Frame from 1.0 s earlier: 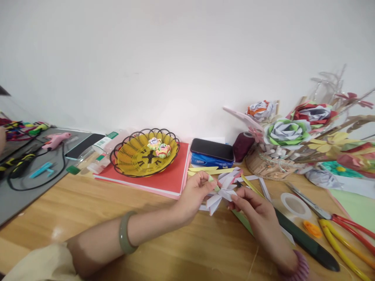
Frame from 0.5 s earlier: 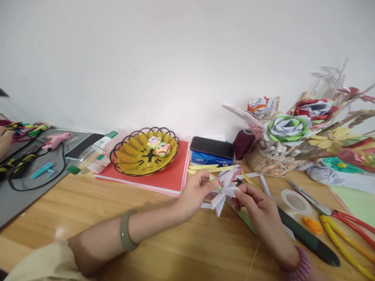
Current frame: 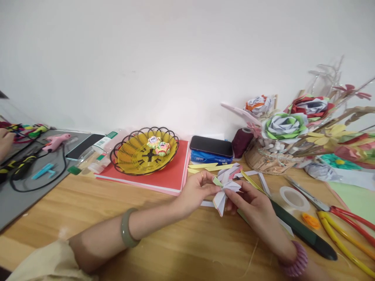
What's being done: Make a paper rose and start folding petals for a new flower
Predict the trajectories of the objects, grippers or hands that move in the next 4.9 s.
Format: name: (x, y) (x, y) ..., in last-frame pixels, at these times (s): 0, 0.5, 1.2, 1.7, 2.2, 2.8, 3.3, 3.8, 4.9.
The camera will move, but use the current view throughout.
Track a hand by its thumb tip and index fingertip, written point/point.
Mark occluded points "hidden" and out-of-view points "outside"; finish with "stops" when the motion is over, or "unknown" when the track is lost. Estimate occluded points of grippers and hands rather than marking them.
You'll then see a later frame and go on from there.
white and green folded paper flower: (224, 188) (226, 185) (231, 195) (228, 195) (228, 192) (229, 194) stops
left hand: (227, 188)/(216, 184) (224, 188)/(215, 185) (229, 198)/(220, 198) (223, 191)/(227, 187) (228, 196)/(229, 190) (228, 194)/(231, 191) (230, 197)/(229, 195) (232, 199)/(228, 194) (231, 198)/(224, 192)
right hand: (224, 188)/(223, 191) (230, 190)/(228, 193) (238, 187)/(233, 185) (233, 194)/(228, 185) (233, 196)/(226, 187) (237, 200)/(233, 194) (237, 198)/(237, 199) (237, 199)/(235, 198) (231, 196)/(232, 192)

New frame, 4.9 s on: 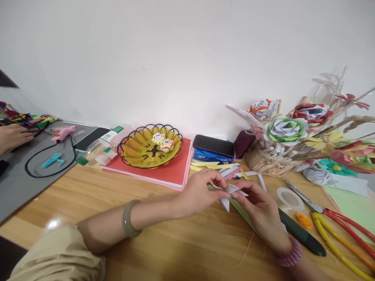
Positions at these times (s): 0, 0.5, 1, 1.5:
white and green folded paper flower: (230, 193) (229, 194) (224, 200) (222, 201)
left hand: (231, 194)/(225, 188) (230, 196)/(222, 190) (230, 198)/(221, 189) (225, 199)/(220, 190)
right hand: (232, 192)/(233, 189) (230, 193)/(234, 193) (227, 191)/(226, 193) (224, 192)/(223, 193)

